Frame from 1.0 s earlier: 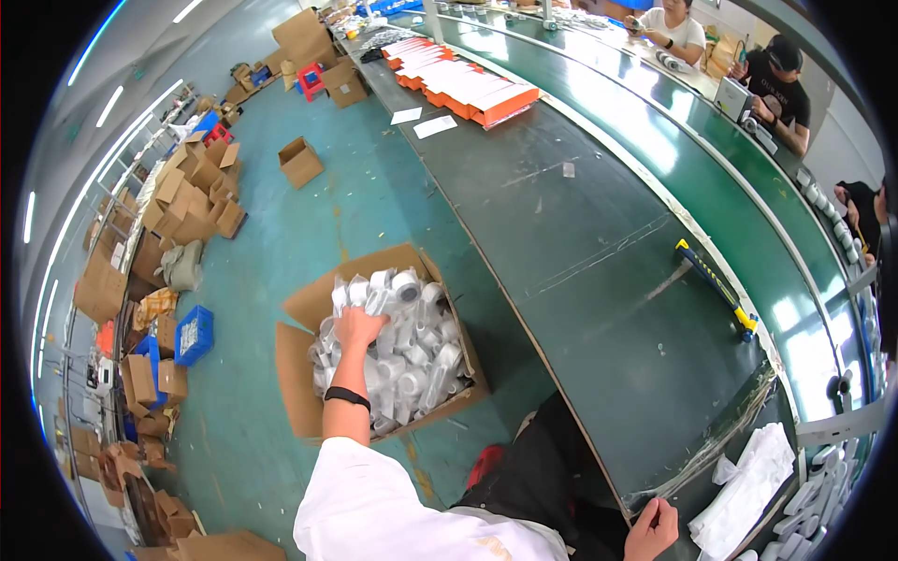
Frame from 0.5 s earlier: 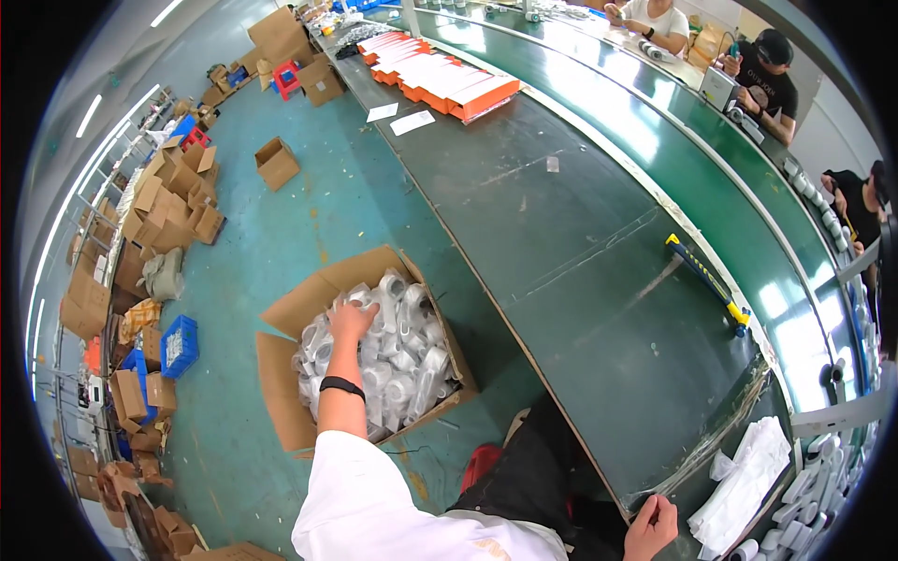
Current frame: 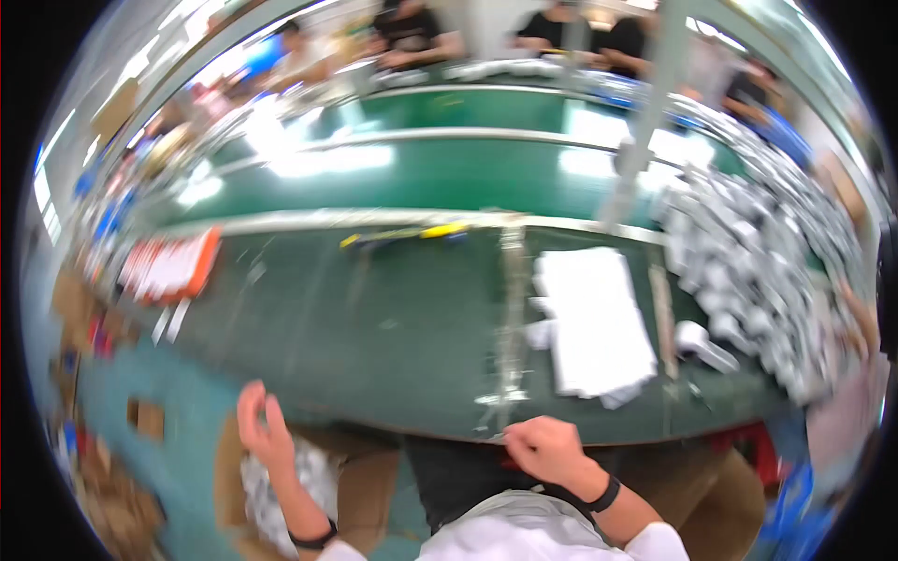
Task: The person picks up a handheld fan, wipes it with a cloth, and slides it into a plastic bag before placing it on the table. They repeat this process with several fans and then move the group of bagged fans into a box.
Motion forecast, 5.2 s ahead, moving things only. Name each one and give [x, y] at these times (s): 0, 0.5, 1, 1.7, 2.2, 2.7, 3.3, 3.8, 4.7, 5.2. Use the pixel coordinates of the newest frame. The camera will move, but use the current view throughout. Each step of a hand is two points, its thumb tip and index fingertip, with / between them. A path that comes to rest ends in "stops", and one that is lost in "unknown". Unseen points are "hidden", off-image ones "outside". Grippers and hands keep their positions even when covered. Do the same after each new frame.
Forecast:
white handheld fan: [702, 345] [702, 345] [720, 363] [656, 390] [662, 360] [666, 368] [613, 407] [622, 389] [630, 359] [621, 359]
thin clear plastic bag: hidden hidden hidden hidden hidden hidden [609, 369] [617, 368] [638, 353] [635, 356]
left hand: [269, 400]/[267, 390] [428, 373]/[430, 367] [613, 415]/[624, 395] [616, 359]/[614, 352] [613, 374]/[612, 371] [613, 357]/[611, 351] [619, 358]/[622, 359] [617, 357]/[618, 354] [633, 386]/[642, 377] [638, 412]/[651, 410]
right hand: [513, 436]/[517, 433] [718, 379]/[733, 359] [710, 385]/[717, 379] [632, 407]/[641, 398] [630, 371]/[644, 364] [641, 391]/[655, 379] [627, 429]/[635, 373] [625, 413]/[642, 369] [630, 385]/[667, 348] [623, 391]/[666, 340]

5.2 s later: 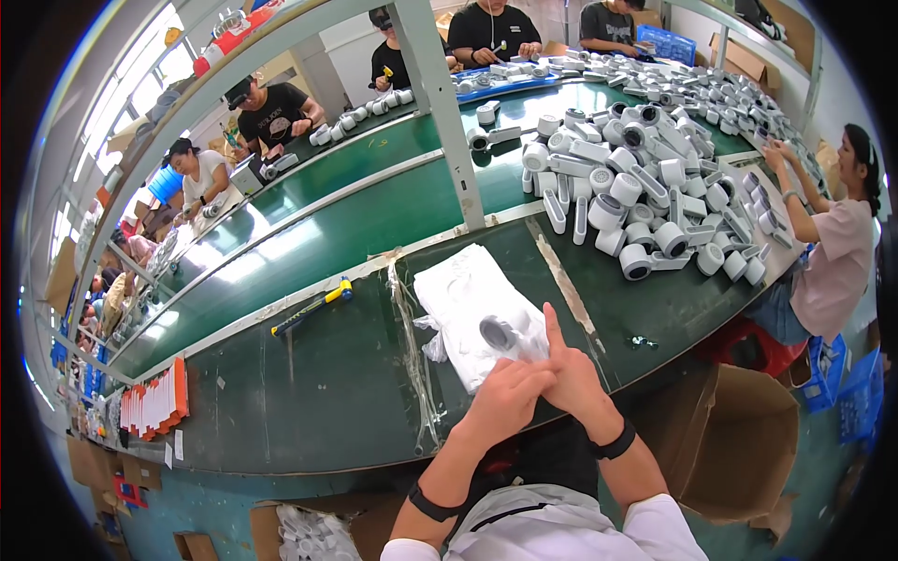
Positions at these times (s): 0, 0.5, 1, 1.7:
white handheld fan: [515, 341] [531, 328] [515, 332] [499, 350]
thin clear plastic bag: [511, 337] [524, 317] [506, 319] [485, 337]
left hand: [541, 384]/[550, 379] [507, 361]/[511, 352] [469, 342]/[475, 333] [455, 340]/[458, 329]
right hand: [532, 369]/[552, 305] [537, 340]/[530, 335] [525, 338]/[509, 339] [510, 349]/[500, 361]

